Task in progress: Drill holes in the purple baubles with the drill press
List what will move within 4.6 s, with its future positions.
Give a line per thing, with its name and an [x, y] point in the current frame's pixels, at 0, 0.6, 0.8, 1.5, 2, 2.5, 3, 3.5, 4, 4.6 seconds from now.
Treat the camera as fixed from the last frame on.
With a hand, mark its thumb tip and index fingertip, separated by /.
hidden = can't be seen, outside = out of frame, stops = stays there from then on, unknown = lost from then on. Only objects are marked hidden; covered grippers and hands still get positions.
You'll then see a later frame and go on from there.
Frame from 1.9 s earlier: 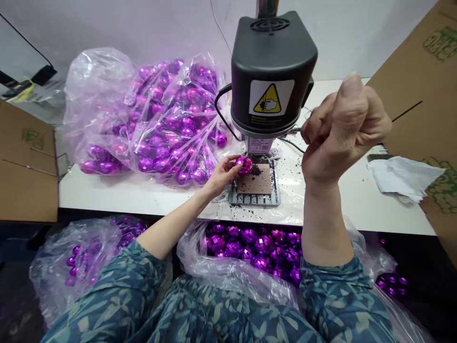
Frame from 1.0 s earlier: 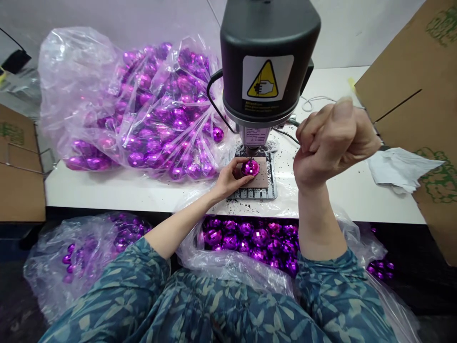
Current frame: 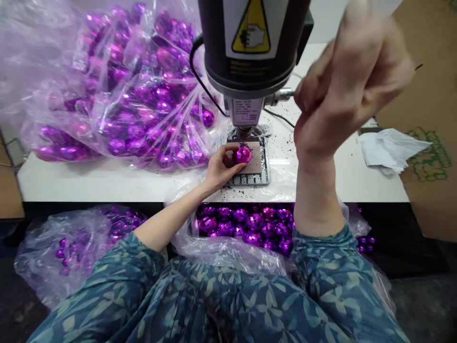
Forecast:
drill press feed lever: [296, 93] [297, 90] [295, 84] [298, 84] [299, 86] [301, 86] [302, 82] [299, 86] [293, 100] [290, 110]
purple faceted bauble: [243, 154] [268, 243] [278, 244] stops
purple faceted bauble: [207, 118] [207, 118] [207, 118] [216, 138] [234, 148] [242, 149] [242, 150] [245, 153] stops
left hand: [246, 165]/[238, 151] [260, 235]/[272, 231] [214, 144]/[222, 147] [215, 132]/[217, 128] [234, 146]/[231, 138] [246, 157]/[241, 142] [243, 155]/[238, 142] [248, 164]/[242, 146] stops

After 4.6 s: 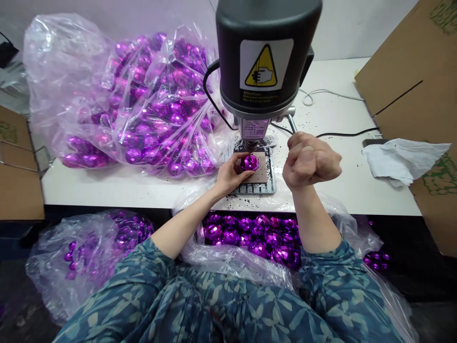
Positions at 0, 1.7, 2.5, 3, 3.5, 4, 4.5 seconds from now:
drill press feed lever: [293, 128] [303, 104] [304, 108] [309, 109] [305, 110] [297, 120] [295, 128]
purple faceted bauble: hidden [220, 127] [241, 161] [249, 163] stops
left hand: [254, 173]/[248, 156] [225, 130]/[225, 122] [244, 168]/[240, 154] [252, 172]/[249, 154] [255, 172]/[250, 156] stops
right hand: [302, 151]/[303, 168] [374, 12]/[319, 96] [394, 15]/[326, 100] unknown

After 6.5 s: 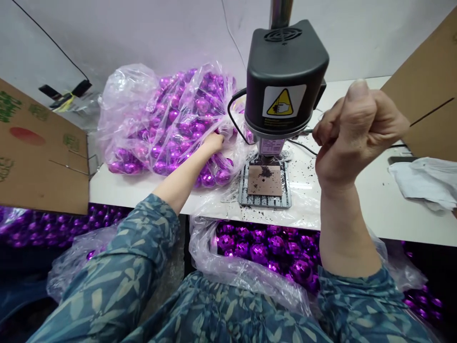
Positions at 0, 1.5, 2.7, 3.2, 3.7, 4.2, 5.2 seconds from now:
drill press feed lever: [313, 131] [316, 137] [310, 139] [308, 145] [313, 134] [313, 128] [314, 128]
purple faceted bauble: hidden [262, 172] [266, 176] [265, 177] [264, 177] [281, 266] [280, 265]
purple faceted bauble: hidden [228, 165] [228, 165] [228, 165] [228, 165] [228, 165] [234, 155]
left hand: [228, 148]/[229, 143] [263, 178]/[258, 164] [268, 185]/[262, 169] [268, 186]/[261, 170] [267, 184]/[259, 170] [282, 284]/[290, 270] [227, 145]/[235, 148]
right hand: [362, 82]/[332, 139] [395, 98]/[340, 139] [353, 132]/[338, 167] [322, 160]/[325, 181] [352, 66]/[340, 121] [364, 45]/[345, 96] [387, 49]/[342, 103]

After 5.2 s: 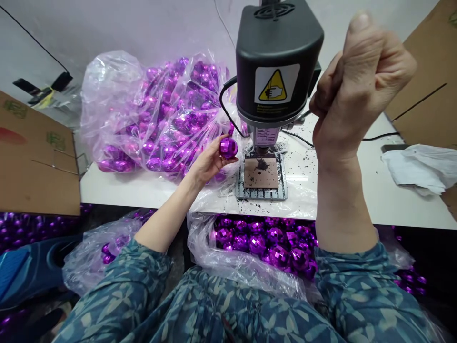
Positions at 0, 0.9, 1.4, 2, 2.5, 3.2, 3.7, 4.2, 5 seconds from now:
drill press feed lever: [309, 112] [311, 115] [310, 116] [304, 127] [302, 132] [304, 126] [303, 119] [306, 119] [312, 122]
purple faceted bauble: [228, 148] [258, 167] [261, 169] [262, 169] [261, 169] [241, 243] hidden hidden hidden
purple faceted bauble: hidden [224, 143] [224, 143] [224, 143] [224, 143] [224, 143] [230, 147] [237, 152] [258, 167]
left hand: [221, 137]/[229, 141] [261, 175]/[252, 161] [265, 179]/[259, 162] [265, 179]/[258, 162] [265, 179]/[258, 162] [244, 260]/[250, 239] [225, 150]/[230, 146] [241, 160]/[238, 143] [258, 175]/[258, 162]
right hand: [388, 14]/[338, 85] [367, 29]/[331, 89] [407, 23]/[337, 98] [341, 120]/[324, 151] [314, 153]/[315, 171] [365, 48]/[332, 117] [356, 55]/[324, 110] [360, 55]/[328, 114] [380, 67]/[336, 121]

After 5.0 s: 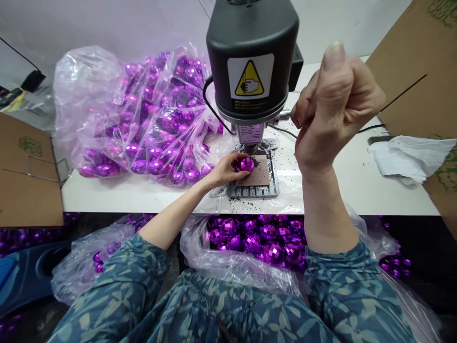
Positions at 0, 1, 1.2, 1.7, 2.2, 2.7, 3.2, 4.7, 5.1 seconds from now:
drill press feed lever: [291, 116] [286, 122] [287, 125] [287, 120] [286, 122] [284, 115] [288, 115] [289, 123] [288, 126]
purple faceted bauble: [246, 165] [251, 167] [252, 166] [248, 169] [254, 265] [257, 260] stops
purple faceted bauble: hidden hidden hidden hidden hidden hidden [231, 162] [251, 167] [251, 165]
left hand: [249, 173]/[248, 159] [256, 176]/[251, 159] [257, 176]/[248, 160] [254, 178]/[243, 165] [258, 291]/[270, 258] [212, 149]/[211, 146] [234, 169]/[234, 151] [256, 175]/[249, 159] [256, 175]/[249, 159]
right hand: [353, 51]/[317, 114] [314, 122]/[309, 155] [306, 135]/[308, 162] [333, 73]/[308, 123] [334, 62]/[307, 105] [346, 42]/[311, 110] [338, 49]/[311, 113] [321, 113]/[311, 149] [301, 139]/[307, 164]

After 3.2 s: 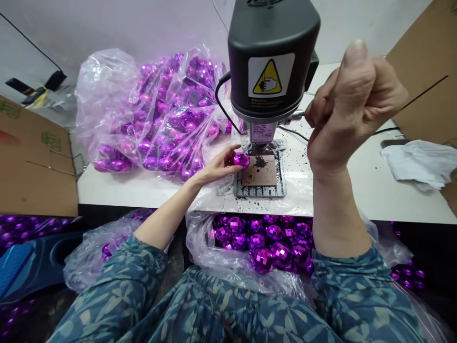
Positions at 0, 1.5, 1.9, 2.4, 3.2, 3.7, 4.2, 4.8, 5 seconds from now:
drill press feed lever: [305, 114] [304, 123] [301, 126] [306, 117] [304, 110] [305, 105] [307, 109] stops
purple faceted bauble: [241, 161] [260, 166] [261, 165] [258, 169] [317, 267] stops
purple faceted bauble: hidden hidden hidden hidden hidden [224, 127] [238, 159] [236, 158] [240, 162]
left hand: [242, 169]/[242, 151] [264, 175]/[257, 159] [264, 175]/[257, 159] [260, 175]/[251, 164] [250, 186]/[259, 194] [221, 142]/[227, 134] [235, 154]/[236, 152] [232, 150]/[241, 157] [234, 153]/[241, 158]
right hand: [363, 50]/[327, 113] [339, 113]/[324, 149] [315, 139]/[320, 164] [345, 41]/[329, 106] [358, 16]/[330, 86] [359, 6]/[328, 88] [378, 6]/[330, 86] [371, 9]/[333, 85] [373, 11]/[337, 85]

